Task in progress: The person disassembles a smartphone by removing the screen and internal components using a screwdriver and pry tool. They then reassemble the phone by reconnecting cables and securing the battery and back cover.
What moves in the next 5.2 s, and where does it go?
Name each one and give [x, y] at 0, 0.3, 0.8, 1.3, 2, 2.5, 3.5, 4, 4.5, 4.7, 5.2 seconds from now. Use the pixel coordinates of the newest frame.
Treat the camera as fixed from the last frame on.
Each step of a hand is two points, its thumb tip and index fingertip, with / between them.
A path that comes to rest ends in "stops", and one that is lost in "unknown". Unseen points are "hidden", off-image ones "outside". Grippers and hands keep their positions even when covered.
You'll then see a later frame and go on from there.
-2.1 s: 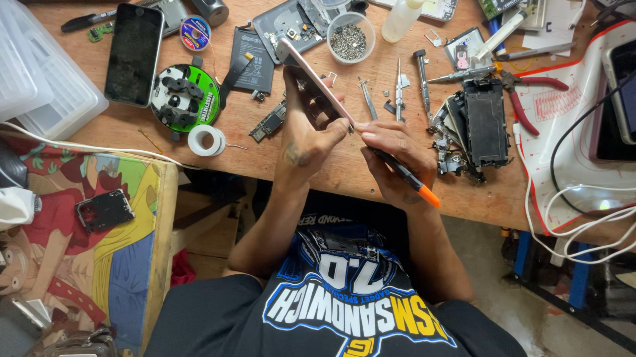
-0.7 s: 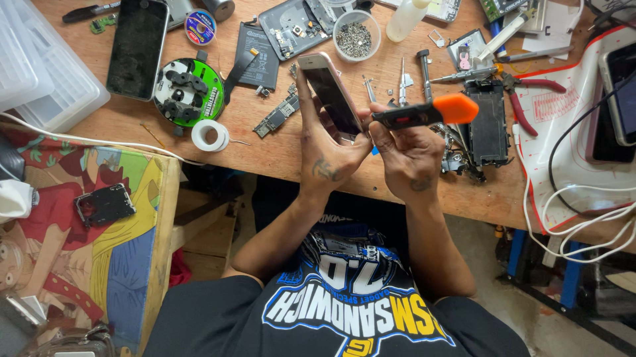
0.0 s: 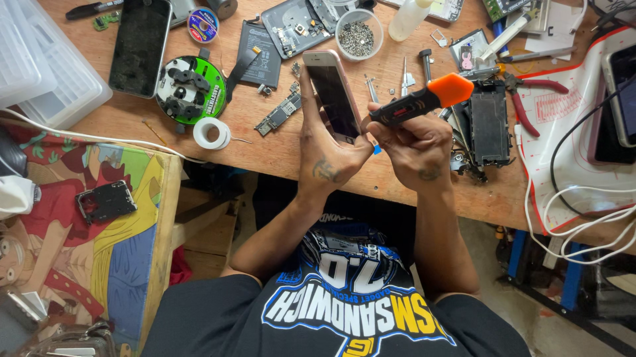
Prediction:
rose-gold smartphone with cracked screen: [333, 97] [336, 99] [336, 100] [327, 91] [327, 91] [325, 95] [336, 104] [315, 96] [298, 94] stops
black and orange pry tool: [417, 104] [416, 100] [408, 89] [445, 132] [420, 146] [422, 127] [417, 128] [452, 105] [402, 96] [414, 93] [414, 93]
left hand: [363, 134]/[299, 66] [368, 133]/[303, 65] [363, 140]/[304, 65] [357, 131]/[292, 59] [360, 131]/[294, 65] [357, 136]/[293, 65] [360, 143]/[307, 71] [330, 133]/[288, 63] [310, 128]/[275, 70] [306, 126]/[272, 69] [312, 125]/[272, 70]
right hand: [369, 126]/[376, 105] [369, 124]/[376, 105] [365, 127]/[369, 115] [397, 146]/[406, 121] [369, 133]/[373, 121] [379, 138]/[377, 119] [366, 125]/[372, 105] [418, 91]/[410, 96] [398, 109]/[418, 83] [387, 125]/[390, 118] [354, 144]/[363, 144]

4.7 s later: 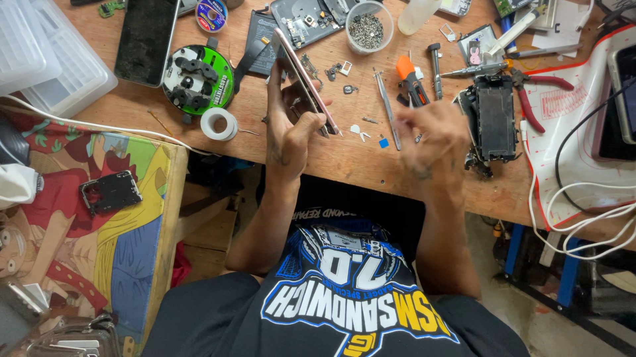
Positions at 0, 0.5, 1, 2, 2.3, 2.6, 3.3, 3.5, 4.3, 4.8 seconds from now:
rose-gold smartphone with cracked screen: [305, 83] [306, 84] [304, 85] [342, 90] [346, 90] [355, 111] [358, 129] [363, 129] [370, 132] [371, 131]
left hand: [316, 118]/[281, 59] [321, 117]/[281, 59] [319, 117]/[279, 59] [361, 124]/[312, 60] [338, 111]/[312, 71] [342, 120]/[332, 87] [339, 160]/[326, 95] [340, 159]/[327, 99] [339, 159]/[329, 108] [335, 160]/[328, 109]
right hand: [397, 120]/[400, 113] [362, 138]/[370, 138] [364, 130]/[372, 128] [367, 149]/[376, 113] [385, 125]/[383, 102] [388, 130]/[390, 106] [376, 164]/[382, 110] [381, 163]/[389, 109] [389, 159]/[394, 105] [394, 156]/[393, 104]

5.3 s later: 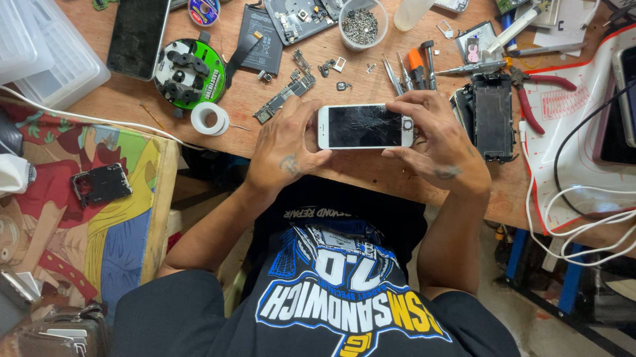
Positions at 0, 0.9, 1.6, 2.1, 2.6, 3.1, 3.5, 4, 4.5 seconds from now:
silver screwdriver with red cap: [406, 77] [406, 77] [406, 77] [406, 77] [406, 77] [415, 83] [422, 80] [411, 86] [372, 92]
left hand: [329, 154]/[319, 104] [339, 157]/[323, 93] [348, 148]/[343, 84] [357, 156]/[339, 89] [347, 156]/[331, 97] [345, 155]/[334, 101] [339, 152]/[334, 83] [342, 148]/[331, 77] [346, 144]/[331, 77]
right hand: [385, 157]/[390, 105] [375, 140]/[406, 67] [390, 108]/[394, 86] [431, 94]/[431, 82] [441, 106]/[439, 96] [415, 101]/[425, 94] [426, 89]/[435, 98] [409, 93]/[419, 80] [362, 94]/[379, 63]

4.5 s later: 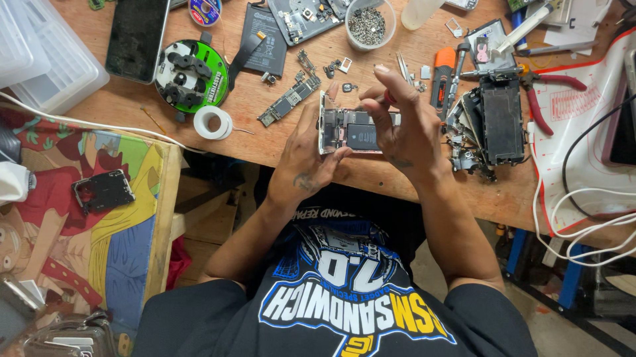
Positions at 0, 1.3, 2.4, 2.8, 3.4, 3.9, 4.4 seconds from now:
silver screwdriver with red cap: [378, 100] [369, 96] [371, 95] [371, 93] stops
right hand: [366, 101]/[384, 71] [355, 112]/[361, 73] [352, 106]/[368, 69] [360, 98]/[375, 61] [355, 102]/[378, 58] [361, 101]/[388, 58] [361, 101]/[387, 61]

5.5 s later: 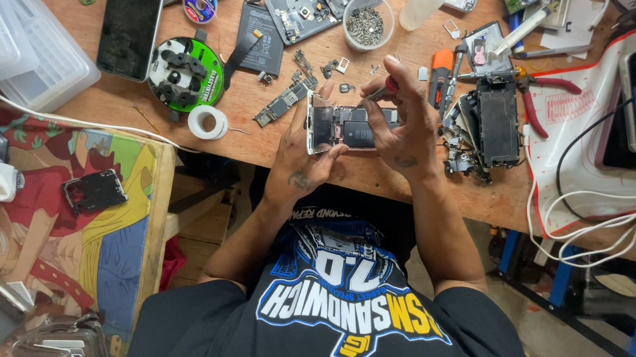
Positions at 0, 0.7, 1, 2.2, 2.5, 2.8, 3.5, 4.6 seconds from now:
silver screwdriver with red cap: [377, 94] [361, 102] [363, 104] [376, 97] [415, 66] [402, 61] [371, 111] [418, 71]
left hand: [345, 150]/[333, 82] [344, 148]/[338, 102] [344, 148]/[339, 104] [340, 147]/[331, 94] [340, 149]/[323, 84] [341, 151]/[326, 89] [339, 147]/[319, 84] [340, 151]/[326, 90]
right hand: [364, 101]/[390, 61] [354, 112]/[365, 81] [360, 110]/[369, 83] [376, 98]/[393, 69] [418, 73]/[452, 57] [407, 65]/[425, 53] [376, 107]/[393, 82] [420, 74]/[435, 70]

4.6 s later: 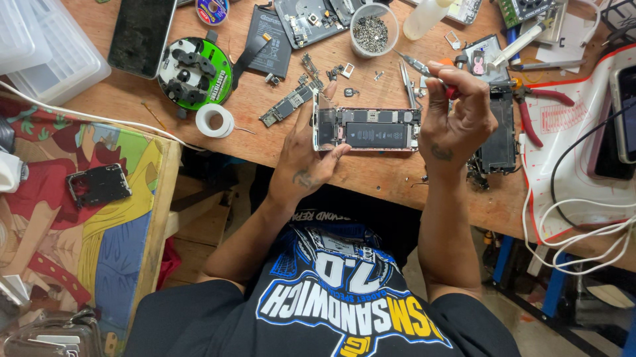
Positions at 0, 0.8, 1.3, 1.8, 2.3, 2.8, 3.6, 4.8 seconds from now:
silver screwdriver with red cap: [427, 72] [422, 83] [405, 83] [419, 54] [432, 46] [411, 65] [407, 51] [377, 109]
left hand: [347, 149]/[337, 88] [350, 148]/[335, 83] [347, 150]/[345, 113] [352, 148]/[334, 82] stops
right hand: [429, 76]/[443, 72] [411, 78]/[416, 64] [394, 80]/[403, 77] [407, 50]/[418, 51] [419, 42]/[417, 39] [394, 63]/[398, 58] [393, 32]/[395, 34] [360, 109]/[377, 75]

